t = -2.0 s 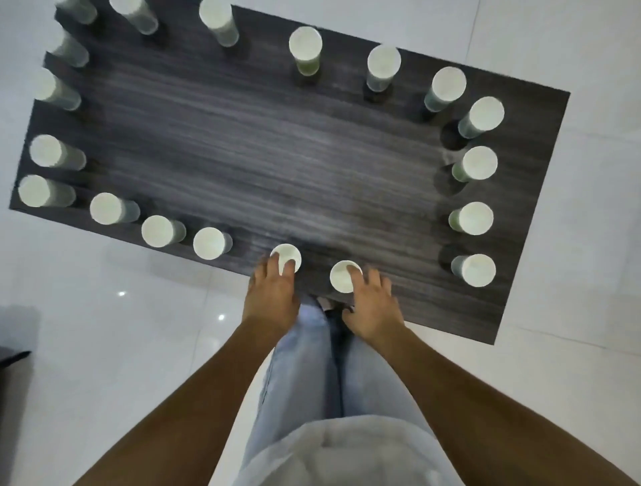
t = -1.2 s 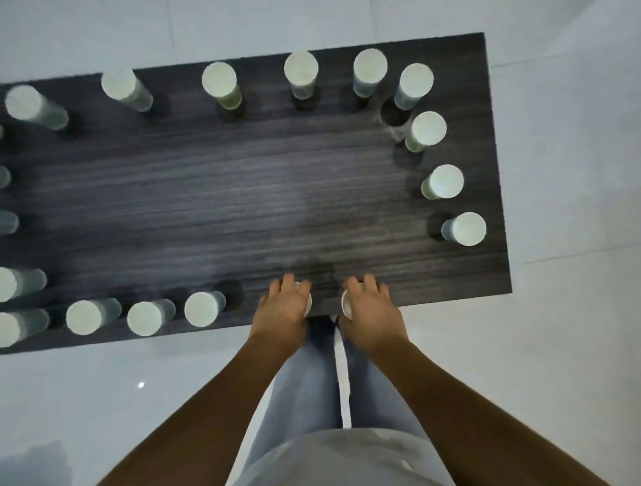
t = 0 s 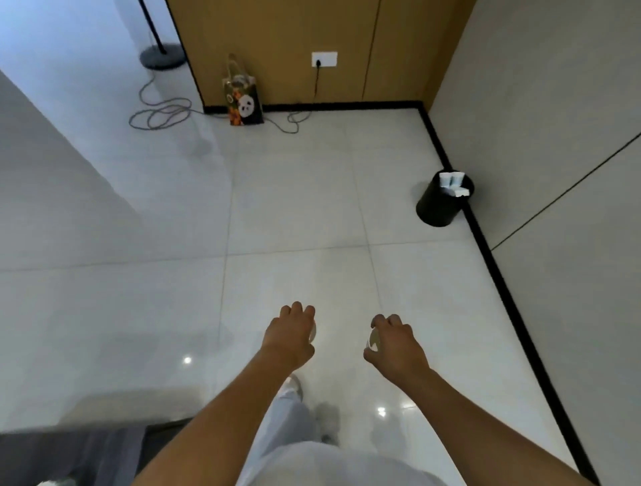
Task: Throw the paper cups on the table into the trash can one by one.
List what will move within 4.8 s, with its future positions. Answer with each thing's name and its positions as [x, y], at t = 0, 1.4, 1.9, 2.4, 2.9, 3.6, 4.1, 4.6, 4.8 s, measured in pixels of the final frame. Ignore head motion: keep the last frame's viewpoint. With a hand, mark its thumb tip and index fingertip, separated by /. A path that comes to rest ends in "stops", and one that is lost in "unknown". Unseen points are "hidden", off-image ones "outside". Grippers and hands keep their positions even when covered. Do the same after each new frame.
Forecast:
white and blue paper cup: [311, 331] [479, 120] [471, 113] [454, 146] [452, 170] [447, 175] [447, 175] hidden hidden
white and blue paper cup: [375, 341] [522, 120] [509, 112] [475, 145] [459, 167] [464, 157] hidden hidden hidden
left hand: [305, 341]/[309, 314] [480, 120]/[478, 111] [477, 111]/[470, 105] [460, 144]/[451, 138] [455, 168]/[447, 162] [458, 157]/[449, 153] [465, 115]/[454, 109] [468, 102]/[452, 101] [467, 114]/[448, 114]
right hand: [366, 346]/[372, 323] [516, 122]/[520, 117] [505, 112]/[507, 110] [474, 145]/[472, 143] [459, 167]/[457, 164] [468, 161]/[462, 155] [473, 115]/[467, 109] [484, 98]/[470, 92] [477, 100]/[460, 95]

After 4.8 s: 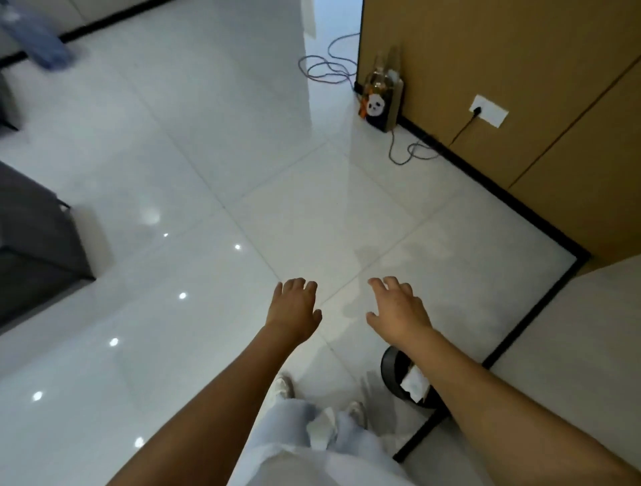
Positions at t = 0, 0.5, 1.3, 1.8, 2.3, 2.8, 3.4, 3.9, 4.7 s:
left hand: [321, 305]/[314, 281] [36, 395]/[27, 373] outside outside outside outside outside outside outside
right hand: [368, 308]/[370, 278] [84, 369]/[80, 334] outside outside outside outside outside outside outside

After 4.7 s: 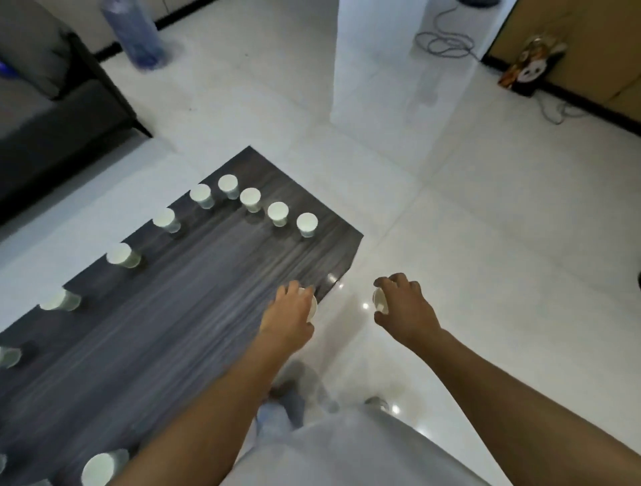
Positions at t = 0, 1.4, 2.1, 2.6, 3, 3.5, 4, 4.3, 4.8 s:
white and blue paper cup: [311, 306] outside outside outside outside outside outside outside outside
white and blue paper cup: [381, 300] outside outside outside outside outside outside outside outside
left hand: [308, 318]/[310, 285] outside outside outside outside outside outside outside outside
right hand: [377, 311]/[375, 280] outside outside outside outside outside outside outside outside

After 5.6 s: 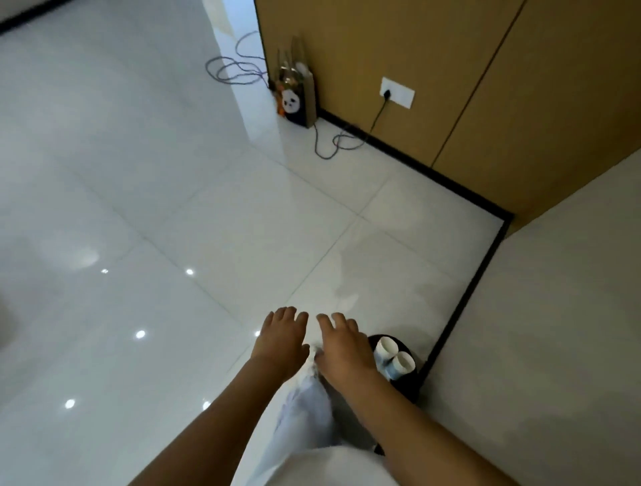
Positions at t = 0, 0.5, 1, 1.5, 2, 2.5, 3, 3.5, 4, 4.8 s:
left hand: [310, 339]/[306, 308] [64, 470]/[43, 436] outside outside outside outside outside outside outside outside
right hand: [315, 345]/[317, 311] [91, 446]/[79, 402] outside outside outside outside outside outside outside outside

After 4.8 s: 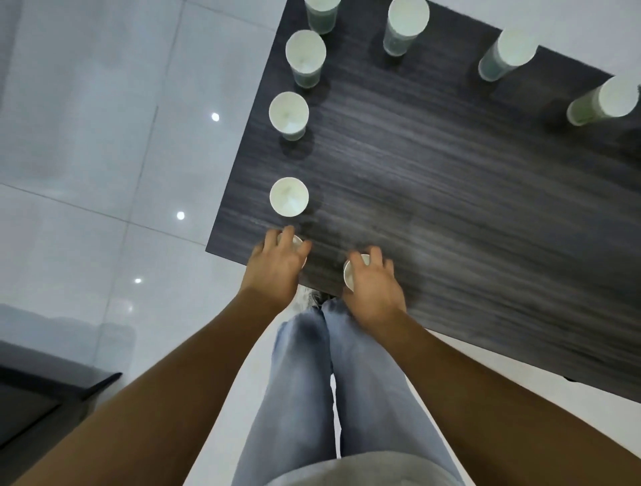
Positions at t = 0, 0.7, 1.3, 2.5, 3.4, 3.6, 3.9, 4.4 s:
white and blue paper cup: [296, 251] [441, 373] outside outside outside outside outside outside
white and blue paper cup: [355, 272] [507, 425] outside outside outside outside outside outside
left hand: [290, 267]/[303, 239] [414, 387]/[462, 363] outside outside outside outside outside outside
right hand: [350, 287]/[349, 254] [482, 442]/[531, 403] outside outside outside outside outside outside

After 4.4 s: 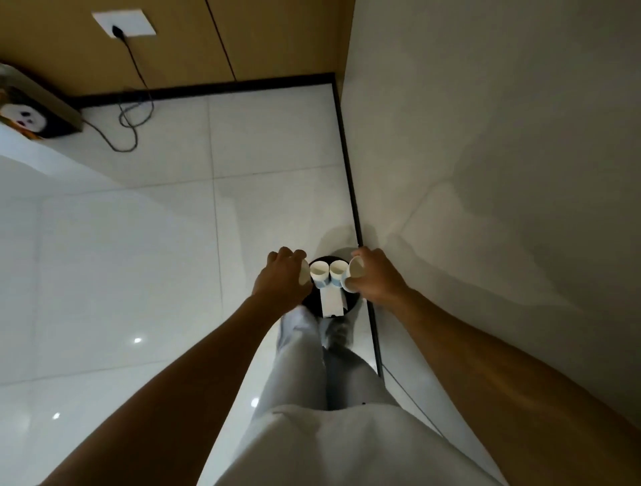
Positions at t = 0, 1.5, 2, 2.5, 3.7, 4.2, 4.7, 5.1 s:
white and blue paper cup: [303, 273] [320, 269] [320, 269] [320, 269] hidden hidden hidden hidden
white and blue paper cup: [354, 274] [336, 267] [336, 267] [336, 267] hidden hidden hidden hidden
left hand: [310, 280]/[301, 252] [317, 275]/[313, 253] [267, 314]/[254, 291] outside outside outside outside outside
right hand: [345, 282]/[353, 254] [334, 277]/[333, 256] [279, 309]/[271, 278] outside outside outside outside outside

